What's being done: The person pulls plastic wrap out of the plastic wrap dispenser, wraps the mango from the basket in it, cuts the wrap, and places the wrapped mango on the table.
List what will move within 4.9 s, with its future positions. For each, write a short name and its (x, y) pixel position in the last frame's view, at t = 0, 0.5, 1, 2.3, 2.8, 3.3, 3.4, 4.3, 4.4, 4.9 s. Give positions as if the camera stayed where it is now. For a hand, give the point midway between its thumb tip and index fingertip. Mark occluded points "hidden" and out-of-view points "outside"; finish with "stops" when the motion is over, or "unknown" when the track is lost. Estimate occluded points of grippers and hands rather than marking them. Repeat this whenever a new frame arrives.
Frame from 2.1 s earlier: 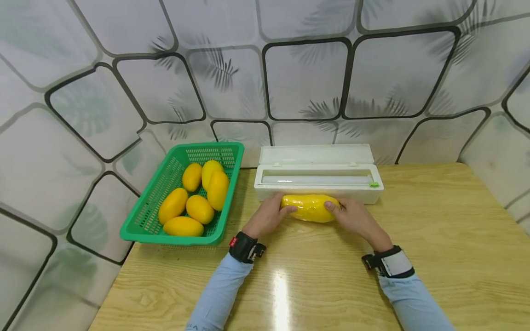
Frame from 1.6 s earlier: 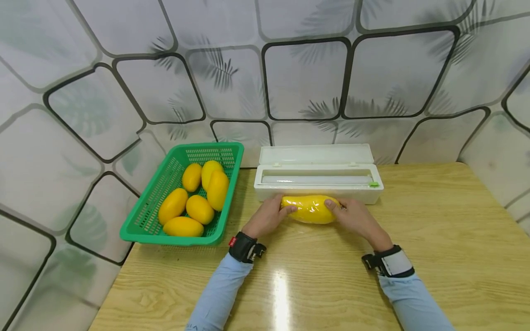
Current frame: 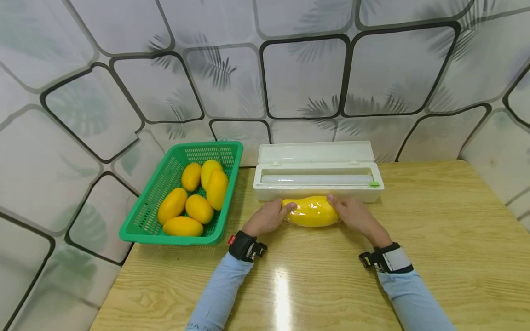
left hand: (289, 209) (289, 208) (287, 203) (293, 209) (293, 209) (296, 211) (297, 211) (300, 209) stops
right hand: (332, 207) (330, 204) (332, 198) (325, 209) (325, 207) (326, 207) (326, 206) (364, 201) (369, 200) (374, 181)

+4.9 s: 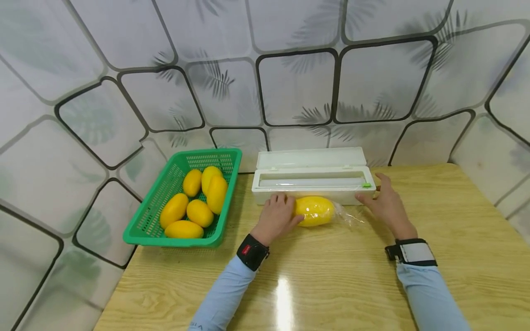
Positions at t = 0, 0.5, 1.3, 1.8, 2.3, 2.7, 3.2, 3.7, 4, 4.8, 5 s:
yellow mango: (311, 211) (301, 209) stops
clear plastic wrap sheet: (317, 209) (305, 203) (311, 208) (312, 209) (312, 208) (310, 205) (310, 206) (308, 205) (308, 205) (302, 203) (301, 202)
left hand: (298, 209) (342, 209) (353, 217) (355, 223) (358, 215) (368, 189) (371, 191) (368, 191) (366, 191) (347, 190) (346, 190)
right hand: (366, 184) (367, 179) (370, 179) (362, 189) (364, 198) (371, 199) (370, 196) (368, 199) stops

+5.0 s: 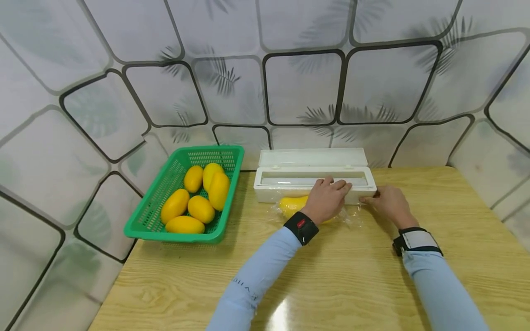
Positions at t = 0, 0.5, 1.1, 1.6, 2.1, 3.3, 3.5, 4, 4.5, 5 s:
clear plastic wrap sheet: (302, 201) (335, 213) (332, 212) (328, 211) (327, 211) (324, 210) (324, 210) (322, 209) (320, 209) (317, 209)
left hand: (348, 190) (340, 189) (335, 189) (329, 189) (325, 189) (318, 189) (318, 189) (316, 188) (312, 188) (306, 188)

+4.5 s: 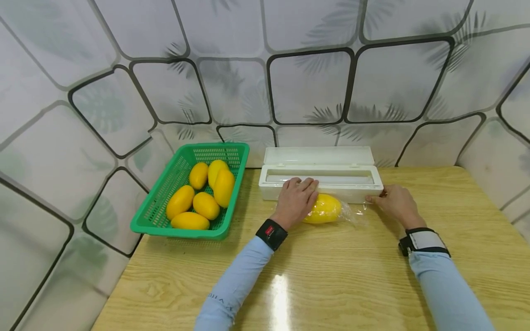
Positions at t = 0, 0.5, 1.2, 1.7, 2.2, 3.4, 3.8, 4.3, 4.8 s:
left hand: (317, 187) (311, 186) (305, 186) (302, 185) (299, 185) (294, 185) stops

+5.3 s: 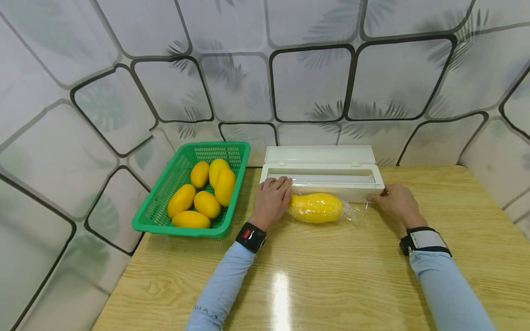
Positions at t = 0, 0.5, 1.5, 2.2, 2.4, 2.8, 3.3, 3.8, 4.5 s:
left hand: (291, 183) (289, 183) (284, 183) (279, 182) (277, 182) (273, 181) stops

